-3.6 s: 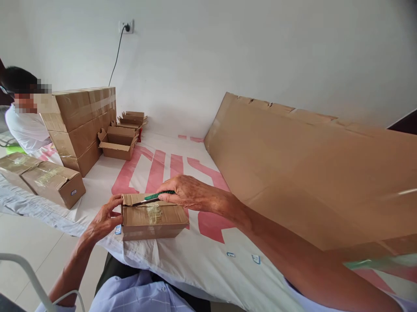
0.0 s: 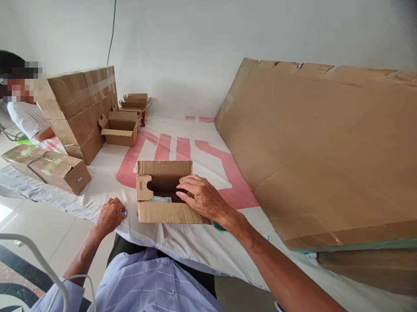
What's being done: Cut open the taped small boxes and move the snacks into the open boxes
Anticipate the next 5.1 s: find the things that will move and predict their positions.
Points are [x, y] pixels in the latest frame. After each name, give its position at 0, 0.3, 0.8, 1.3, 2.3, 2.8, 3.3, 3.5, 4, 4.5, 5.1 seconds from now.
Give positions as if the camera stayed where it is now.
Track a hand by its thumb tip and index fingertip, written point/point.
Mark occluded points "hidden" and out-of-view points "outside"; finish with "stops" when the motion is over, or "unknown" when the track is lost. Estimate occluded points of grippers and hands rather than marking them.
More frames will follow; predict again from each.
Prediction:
small green and white snack pack: [162, 199] [162, 199] [162, 199] [162, 199] [162, 199] [157, 195] [155, 194] [164, 179] [171, 167] [158, 150] [161, 147]
small blue and white label: [124, 212] [124, 214] [61, 164] hidden hidden hidden hidden hidden hidden hidden hidden
left hand: [122, 215]/[126, 213] [120, 217]/[124, 215] [60, 166]/[60, 164] [48, 136]/[48, 138] [149, 203]/[151, 179] [155, 211]/[161, 188] [158, 213]/[155, 189] [154, 207]/[150, 175] [166, 171]/[168, 146] [157, 150]/[159, 137] [162, 144]/[161, 132]
right hand: [178, 191]/[175, 190] [178, 191]/[174, 191] [173, 191]/[170, 192] [175, 192]/[171, 193] [202, 180]/[193, 188] [166, 201]/[169, 197] [163, 199]/[162, 197] [177, 189]/[172, 182] [177, 172]/[164, 174] [163, 152]/[154, 159] [163, 149]/[155, 149]

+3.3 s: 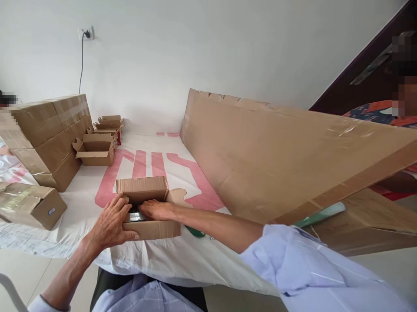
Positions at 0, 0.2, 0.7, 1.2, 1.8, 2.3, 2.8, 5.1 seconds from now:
green utility knife: [194, 231] [194, 231] hidden hidden hidden hidden hidden [181, 210]
small green and white snack pack: [136, 216] [141, 200] [142, 190] [131, 173] [135, 169] [135, 168] [143, 166] hidden
left hand: [140, 237]/[135, 211] [135, 231]/[128, 198] [138, 195]/[139, 170] [129, 174]/[132, 161] [134, 167]/[134, 155] [134, 167]/[133, 156] [142, 185]/[139, 172] unknown
right hand: [145, 219]/[143, 218] [155, 208]/[150, 201] [148, 194]/[139, 196] [136, 174]/[130, 181] [137, 171]/[131, 170] [138, 171]/[131, 172] [147, 170]/[140, 167] [182, 216]/[181, 210]

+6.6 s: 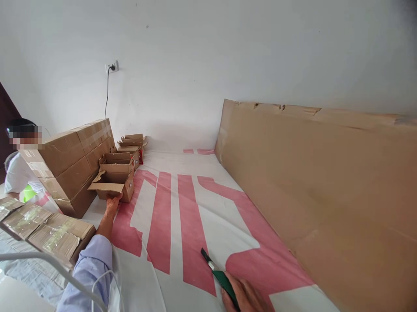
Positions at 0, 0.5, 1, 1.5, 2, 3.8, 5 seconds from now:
green utility knife: hidden [219, 283] [230, 263] [247, 298] [247, 298] hidden [155, 270]
small taped cardboard box: [113, 183] [108, 192] stops
small taped cardboard box: [64, 240] [64, 240] [63, 249] [106, 271] [129, 292] [135, 306] outside

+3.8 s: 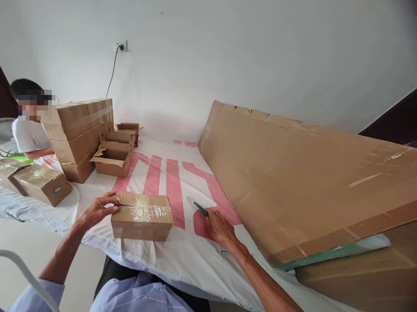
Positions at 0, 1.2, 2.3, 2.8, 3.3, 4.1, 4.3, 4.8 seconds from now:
green utility knife: hidden [154, 202] [149, 198] [152, 200] [171, 200] [205, 201] [206, 195] [194, 197]
small taped cardboard box: [142, 217] [145, 221] [145, 221] [145, 220] [149, 221] [152, 217] stops
left hand: [119, 208]/[121, 207] [124, 218]/[127, 209] [124, 218]/[132, 208] [124, 216]/[129, 208] [124, 216]/[133, 207] [131, 216]/[135, 204] stops

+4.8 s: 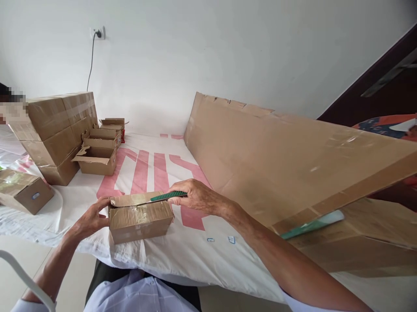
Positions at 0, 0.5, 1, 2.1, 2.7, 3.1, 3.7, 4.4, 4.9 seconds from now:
green utility knife: [179, 192] [169, 194] [185, 191] [201, 219] stops
green and clear bag of beans: hidden hidden [137, 215] [137, 215] [137, 215] [137, 215] [137, 215] [133, 216] [139, 200]
left hand: [118, 220]/[122, 204] [116, 220]/[123, 208] [120, 219]/[124, 198] [123, 232]/[121, 192] [119, 227]/[122, 202] [123, 217]/[116, 227] [99, 216]/[99, 219] [107, 221]/[110, 214] [111, 215]/[107, 195]

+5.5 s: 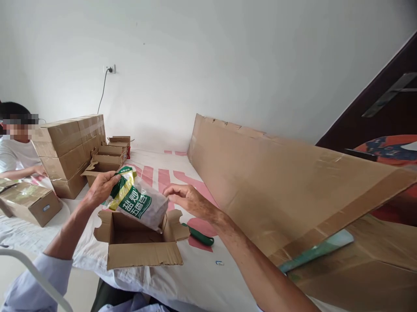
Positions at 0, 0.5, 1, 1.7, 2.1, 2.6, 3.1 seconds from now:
green and clear bag of beans: [139, 200] [143, 206] [152, 187] [144, 184] stops
left hand: [126, 177]/[120, 186] [149, 174]/[141, 181] [140, 202]/[142, 190] [139, 207]/[139, 191] [137, 208]/[140, 197] stops
right hand: [166, 196]/[164, 198] [144, 210]/[139, 196] [151, 184]/[148, 178] [145, 201]/[142, 194] stops

